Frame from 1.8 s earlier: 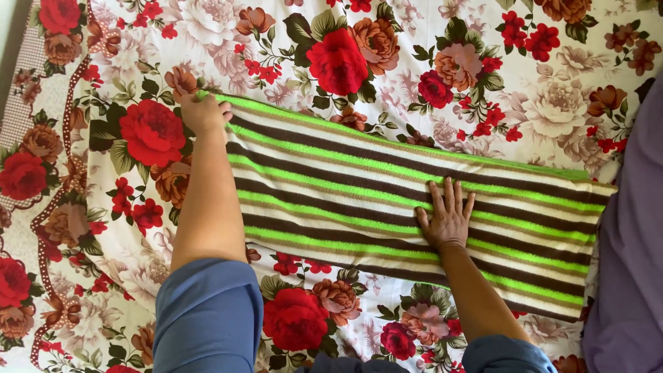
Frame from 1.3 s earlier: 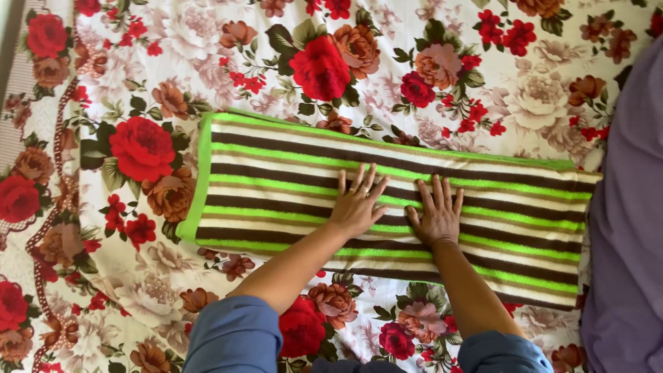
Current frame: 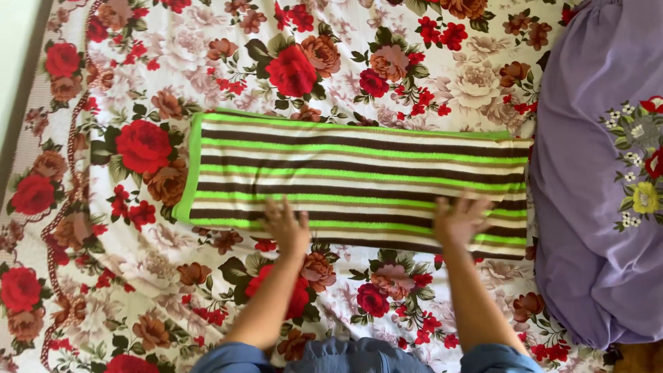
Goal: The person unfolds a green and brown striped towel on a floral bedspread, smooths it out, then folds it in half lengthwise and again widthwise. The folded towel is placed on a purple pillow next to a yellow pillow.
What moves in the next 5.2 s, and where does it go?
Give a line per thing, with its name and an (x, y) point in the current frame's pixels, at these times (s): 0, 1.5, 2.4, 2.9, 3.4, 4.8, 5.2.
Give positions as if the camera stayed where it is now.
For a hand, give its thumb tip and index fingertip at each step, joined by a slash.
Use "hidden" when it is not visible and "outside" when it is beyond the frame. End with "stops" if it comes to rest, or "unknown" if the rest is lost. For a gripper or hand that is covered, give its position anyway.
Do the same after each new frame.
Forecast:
green and brown striped towel: (357, 184) (330, 226) (390, 237) (406, 231) (404, 237) (399, 267) (399, 267)
left hand: (302, 214)/(286, 196) (157, 239)/(171, 235) (361, 289)/(359, 258) (361, 256)/(340, 227) (373, 264)/(352, 235) (371, 323)/(349, 279) (370, 310)/(344, 270)
right hand: (435, 201)/(466, 185) (372, 309)/(371, 267) (418, 237)/(421, 232) (467, 265)/(480, 228) (480, 266)/(494, 255) (435, 313)/(461, 291) (462, 301)/(482, 283)

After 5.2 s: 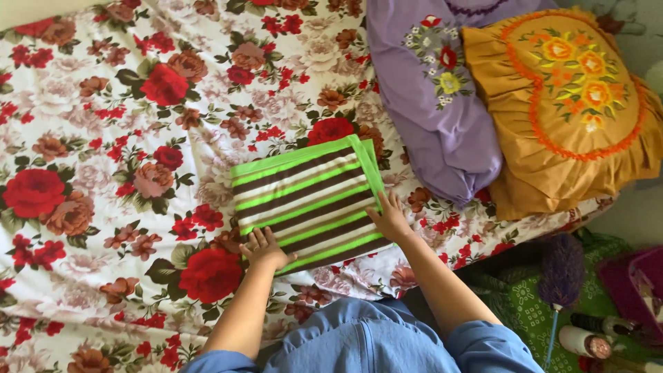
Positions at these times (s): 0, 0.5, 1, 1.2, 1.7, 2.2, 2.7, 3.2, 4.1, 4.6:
purple embroidered bolster pillow: (430, 78) (430, 78) (435, 74) (430, 75) (414, 83) (408, 89) (410, 85) (411, 80) (424, 47) (419, 51)
left hand: (298, 250)/(267, 228) (416, 204)/(393, 185) (467, 157)/(428, 153) (453, 142)/(419, 156) (434, 103)/(398, 117) (430, 129)/(387, 121) (461, 128)/(433, 111) (464, 124)/(438, 110) (447, 81)/(404, 76) (499, 113)/(471, 101)
right hand: (366, 209)/(379, 193) (452, 149)/(475, 123) (447, 124)/(457, 112) (444, 130)/(445, 116) (430, 127)/(424, 113) (387, 67)/(405, 30) (378, 54)/(384, 21) (379, 32)/(396, 5) outside (396, 17)/outside

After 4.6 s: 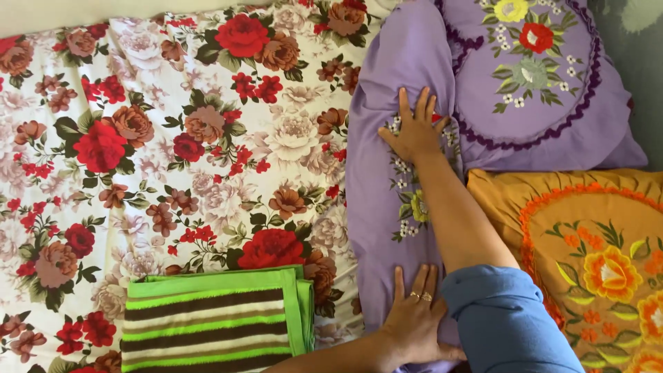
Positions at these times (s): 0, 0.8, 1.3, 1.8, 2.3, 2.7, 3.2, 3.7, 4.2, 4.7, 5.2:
green and brown striped towel: (215, 329) (215, 329) (215, 329) (215, 329) (215, 329) (215, 329) (217, 340) outside outside outside outside
left hand: (469, 359)/(449, 289) (472, 343)/(464, 276) (499, 347)/(465, 273) outside/(564, 321) outside/(537, 322) outside/(399, 325) outside/(223, 354) outside outside outside (472, 182)/(445, 156)
right hand: (379, 129)/(404, 89) (454, 127)/(471, 90) (581, 241)/(623, 216) (590, 220)/(626, 205) (565, 263)/(599, 235) (452, 352)/(498, 331) (286, 346)/(320, 313) outside/(261, 371) outside outside/(622, 300) outside

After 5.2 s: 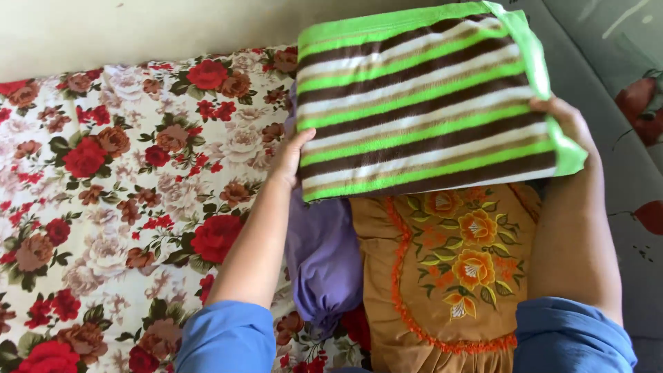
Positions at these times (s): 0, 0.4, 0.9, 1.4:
green and brown striped towel: (425, 104) (411, 138) (409, 149) (409, 149)
left hand: (323, 129)/(319, 122) (346, 171)/(331, 163) (444, 274)/(428, 227) (435, 356)/(443, 299)
right hand: (512, 118)/(516, 108) (494, 152)/(515, 134) (448, 221)/(469, 195) (452, 321)/(483, 304)

